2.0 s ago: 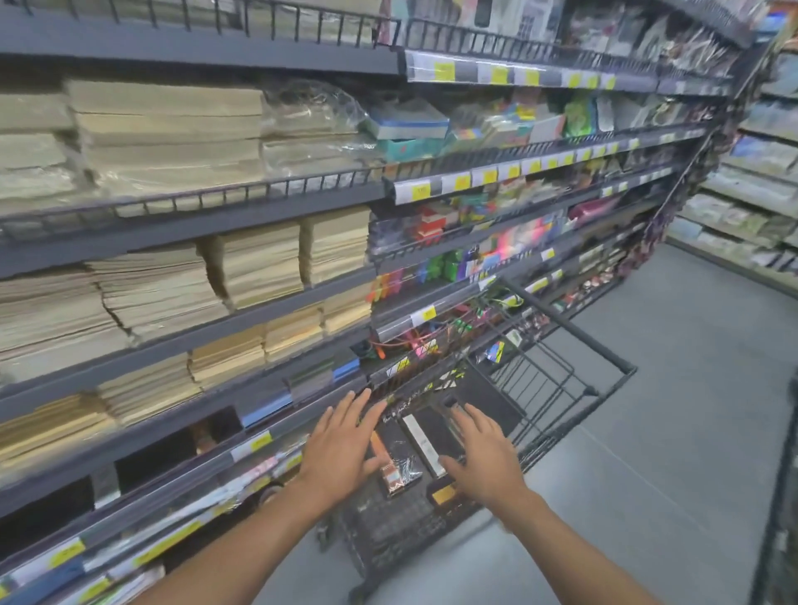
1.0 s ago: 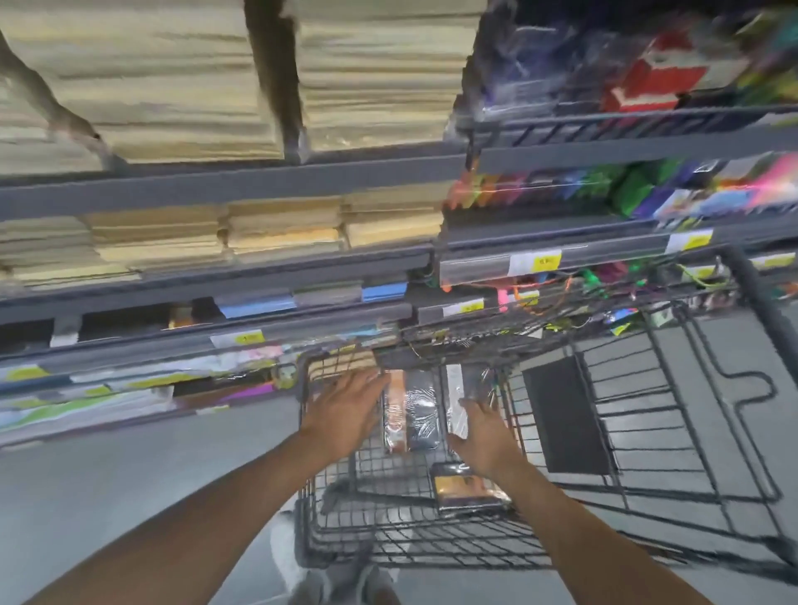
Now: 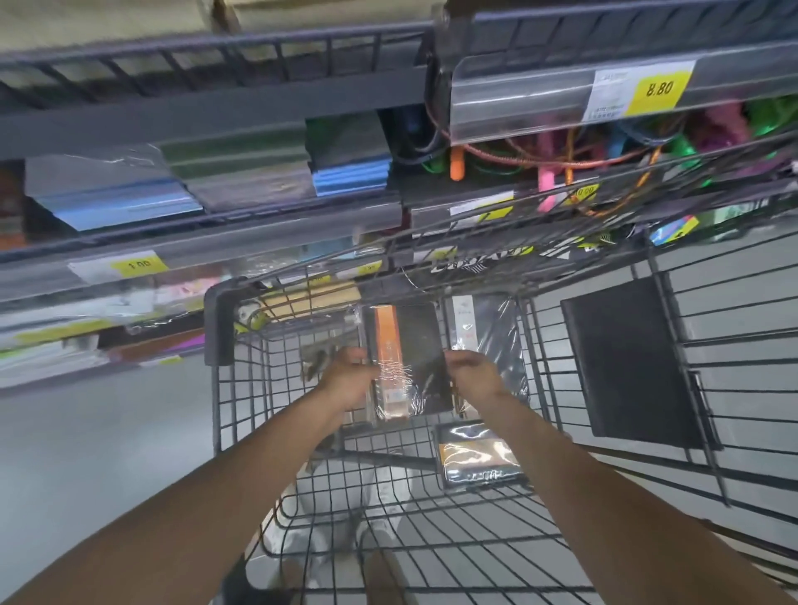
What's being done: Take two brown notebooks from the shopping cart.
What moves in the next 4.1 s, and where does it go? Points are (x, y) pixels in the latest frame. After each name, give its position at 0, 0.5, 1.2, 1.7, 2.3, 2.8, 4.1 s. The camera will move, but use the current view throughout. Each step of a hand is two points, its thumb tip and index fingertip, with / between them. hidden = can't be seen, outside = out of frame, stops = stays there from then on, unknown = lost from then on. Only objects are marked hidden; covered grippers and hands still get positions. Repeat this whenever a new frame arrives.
dark wrapped notebook with orange stripe: (407, 361) (353, 365) (339, 378) (340, 383) (421, 303) (350, 69) hidden
dark wrapped notebook with orange stripe: hidden (411, 359) (400, 363) (425, 364) (687, 302) hidden hidden
left hand: (379, 374)/(366, 357) (347, 372)/(349, 349) (337, 380)/(333, 359) (335, 382)/(332, 359) (403, 350)/(413, 281) unknown
right hand: (452, 374)/(438, 365) (448, 372)/(438, 366) (428, 371)/(434, 370) (445, 380)/(456, 374) (723, 343)/(771, 350) unknown

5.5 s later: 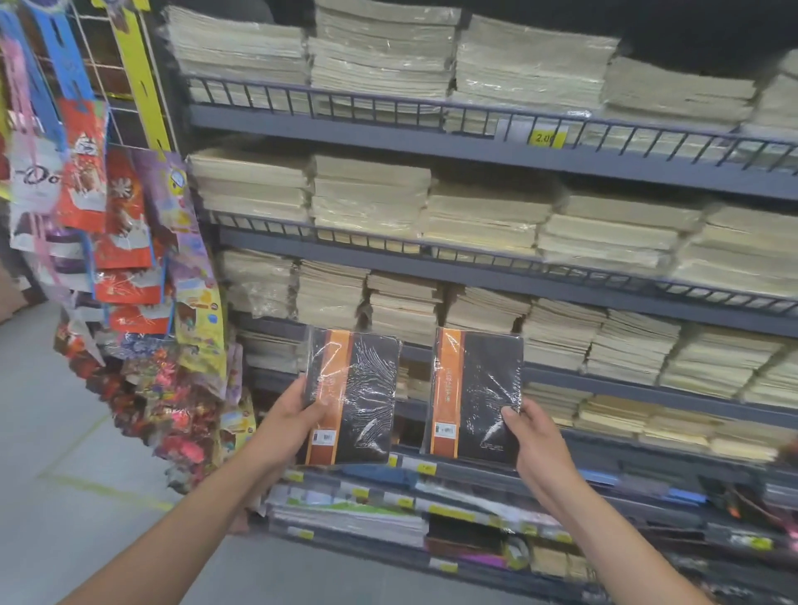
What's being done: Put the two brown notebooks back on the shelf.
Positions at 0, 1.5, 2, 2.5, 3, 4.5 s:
dark wrapped notebook with orange stripe: (353, 398) (366, 468) (347, 479) (344, 484) (343, 488) (408, 466)
dark wrapped notebook with orange stripe: (475, 395) (436, 476) (419, 459) (412, 440) (409, 447) hidden
left hand: (334, 398)/(337, 377) (350, 474)/(357, 459) (335, 481)/(341, 467) (334, 486)/(340, 473) (332, 490)/(338, 475) (398, 460)/(404, 462)
right hand: (501, 405)/(503, 392) (449, 491)/(445, 482) (432, 455)/(433, 444) (421, 439)/(424, 433) (409, 461)/(406, 448) (418, 506)/(419, 488)

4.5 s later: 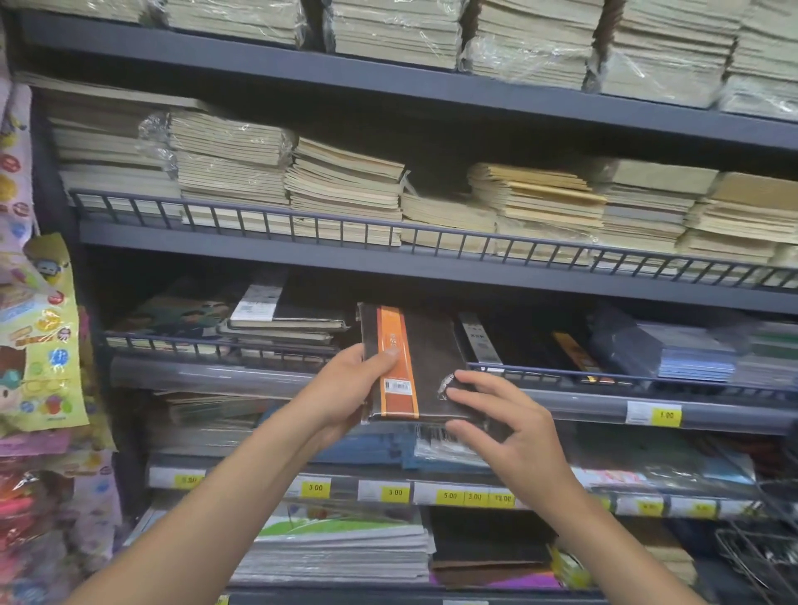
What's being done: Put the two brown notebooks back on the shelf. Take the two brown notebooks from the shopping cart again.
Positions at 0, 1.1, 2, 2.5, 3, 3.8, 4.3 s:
dark wrapped notebook with orange stripe: (414, 363) (409, 336) (428, 301) (428, 301) (428, 301) hidden hidden
left hand: (395, 350)/(404, 362) (367, 361)/(373, 331) (398, 362)/(381, 321) (503, 94)/(480, 83) outside outside outside
right hand: (452, 422)/(447, 390) (419, 349)/(423, 336) (462, 339)/(468, 311) (661, 69)/(646, 61) outside unknown

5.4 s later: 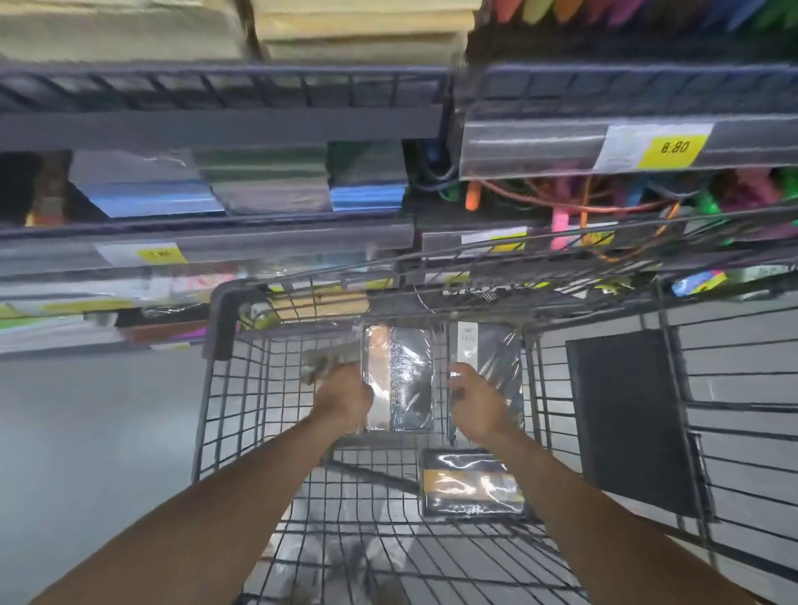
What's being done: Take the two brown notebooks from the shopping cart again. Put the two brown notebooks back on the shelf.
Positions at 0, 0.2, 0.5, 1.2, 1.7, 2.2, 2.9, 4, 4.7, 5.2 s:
dark wrapped notebook with orange stripe: (399, 378) (399, 378) (399, 379) (348, 390) (339, 378) (337, 379) (358, 386) hidden hidden hidden
dark wrapped notebook with orange stripe: hidden hidden hidden (404, 378) (397, 378) (393, 381) (476, 386) hidden hidden hidden
left hand: (361, 389)/(362, 381) (363, 388)/(369, 376) (369, 384)/(366, 370) (337, 391)/(328, 363) (331, 371)/(322, 357) (326, 381)/(323, 356) (353, 390)/(349, 380) unknown
right hand: (460, 401)/(449, 367) (446, 392)/(443, 365) (442, 390)/(441, 376) (448, 401)/(436, 383) (441, 402)/(432, 386) (409, 390)/(421, 392) (498, 411)/(508, 407) unknown

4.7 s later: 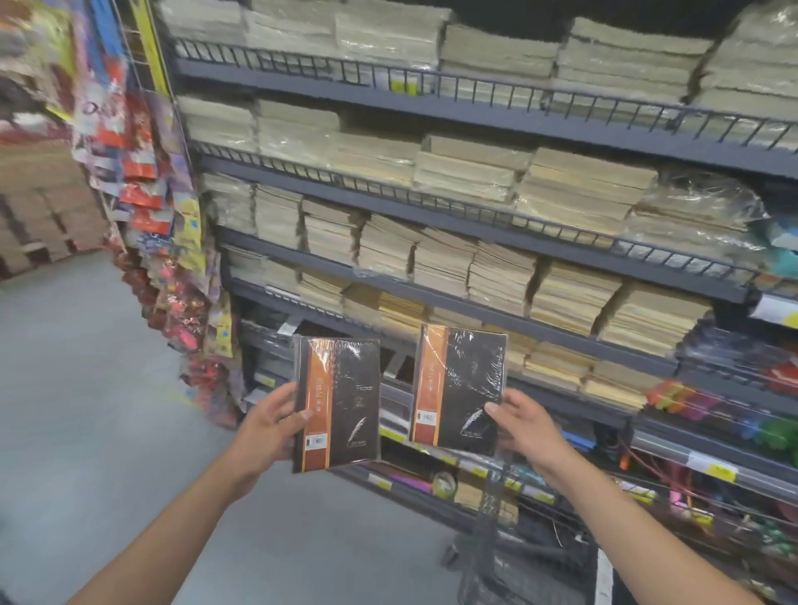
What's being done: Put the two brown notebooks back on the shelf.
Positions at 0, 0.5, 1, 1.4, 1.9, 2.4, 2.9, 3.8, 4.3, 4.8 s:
dark wrapped notebook with orange stripe: (338, 404) (238, 389) (255, 322) (272, 300) (273, 295) (300, 333) (298, 364) (284, 386) (291, 387) (292, 386)
dark wrapped notebook with orange stripe: (459, 388) (362, 364) (348, 316) (349, 304) (346, 301) (356, 332) (363, 365) (356, 357) (342, 361) (348, 350)
left hand: (314, 413)/(320, 389) (213, 397)/(217, 372) (234, 328)/(239, 314) (253, 301)/(259, 290) (258, 295)/(265, 281) (281, 331)/(291, 318) (280, 369)/(291, 353) (270, 386)/(281, 375) (278, 385)/(288, 376) (280, 383)/(289, 377)
right hand: (488, 402)/(491, 394) (387, 375)/(381, 370) (361, 319)/(366, 316) (362, 306)/(372, 303) (355, 311)/(361, 306) (368, 347)/(366, 340) (372, 381)/(368, 374) (363, 357)/(374, 357) (342, 378)/(346, 365) (346, 360)/(351, 348)

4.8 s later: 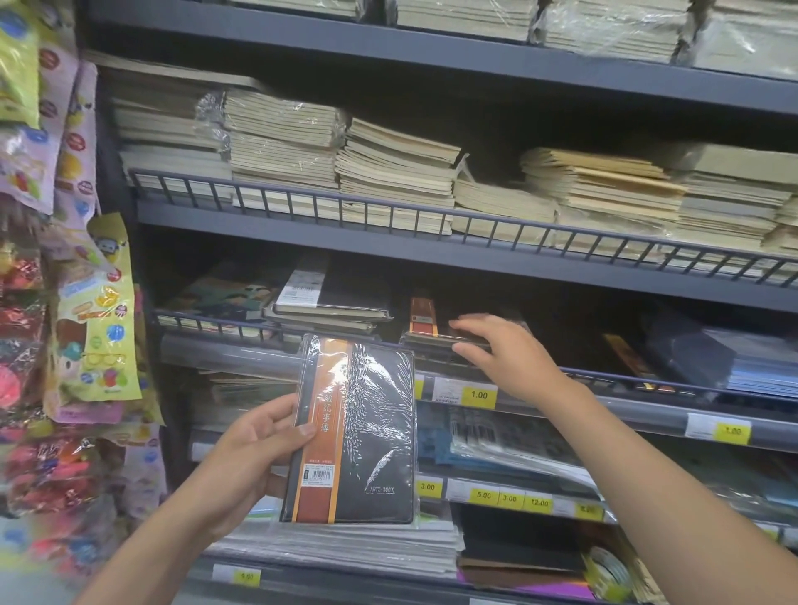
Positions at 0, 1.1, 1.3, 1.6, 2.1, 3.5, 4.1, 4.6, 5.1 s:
dark wrapped notebook with orange stripe: (352, 430) (481, 355) (474, 350) (464, 333) (464, 326) (468, 307) stops
left hand: (318, 429)/(338, 406) (446, 338)/(457, 350) (419, 337)/(422, 353) (366, 330)/(380, 338) (415, 340)/(400, 343) (420, 343)/(413, 345) (468, 212)/(455, 221) outside/(735, 61) unknown
right hand: (456, 342)/(451, 319) (520, 404)/(516, 374) (508, 390)/(506, 362) (490, 373)/(490, 349) (482, 357)/(486, 335) (478, 349)/(503, 306) (571, 235)/(584, 206) outside unknown

